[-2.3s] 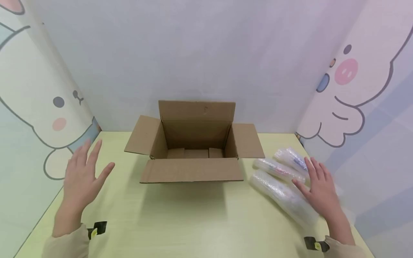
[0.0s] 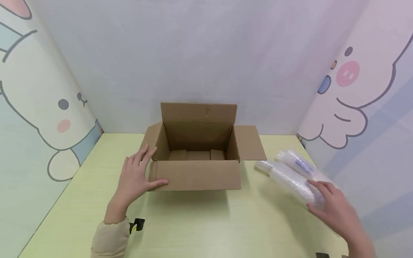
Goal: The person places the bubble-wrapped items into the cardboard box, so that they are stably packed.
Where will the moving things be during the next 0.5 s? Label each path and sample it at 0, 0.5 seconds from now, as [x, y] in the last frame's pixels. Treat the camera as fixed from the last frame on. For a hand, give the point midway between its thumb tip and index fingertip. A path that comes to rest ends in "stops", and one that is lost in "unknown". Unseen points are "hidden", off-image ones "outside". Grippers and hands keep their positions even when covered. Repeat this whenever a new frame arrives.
large white bubble-wrapped bundle: [301, 187] [306, 160]
right hand: [311, 197] [318, 167]

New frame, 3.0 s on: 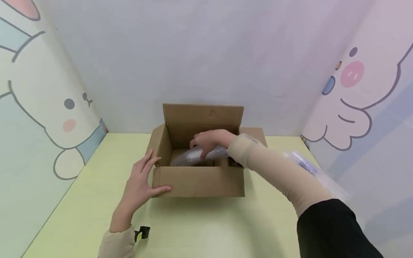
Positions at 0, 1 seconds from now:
large white bubble-wrapped bundle: [200, 155] [199, 167]
right hand: [194, 156] [193, 170]

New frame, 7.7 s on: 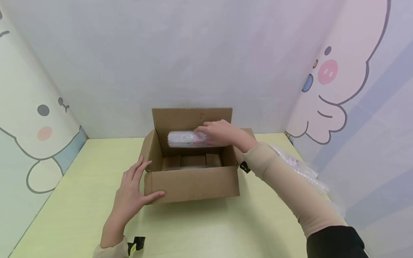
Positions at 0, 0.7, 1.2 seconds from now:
bubble-wrapped tube with pink and teal print: [195, 140] [196, 146] [199, 149]
right hand: [199, 138] [196, 146] [198, 148]

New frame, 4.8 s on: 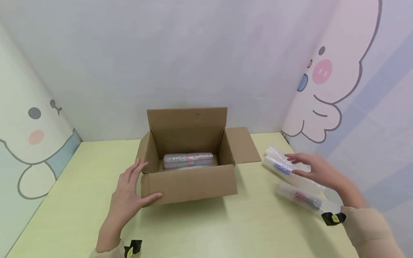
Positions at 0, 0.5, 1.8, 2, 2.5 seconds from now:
bubble-wrapped item with red and gray print: [308, 200] [307, 201] [306, 164] [299, 153] [241, 130]
right hand: [291, 166] [299, 189] [303, 166] [293, 153] [240, 132]

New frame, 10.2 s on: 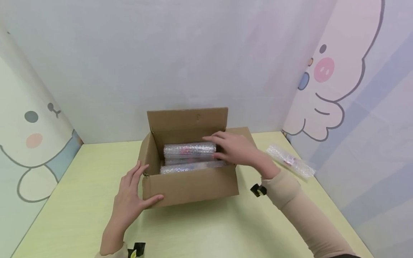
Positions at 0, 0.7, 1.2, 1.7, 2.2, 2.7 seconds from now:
short whitish bubble-wrapped item: [290, 161] [290, 161] [288, 160] [289, 153] [277, 128] [247, 121]
right hand: [208, 148] [278, 135] [290, 160] [292, 155] [283, 133] [255, 127]

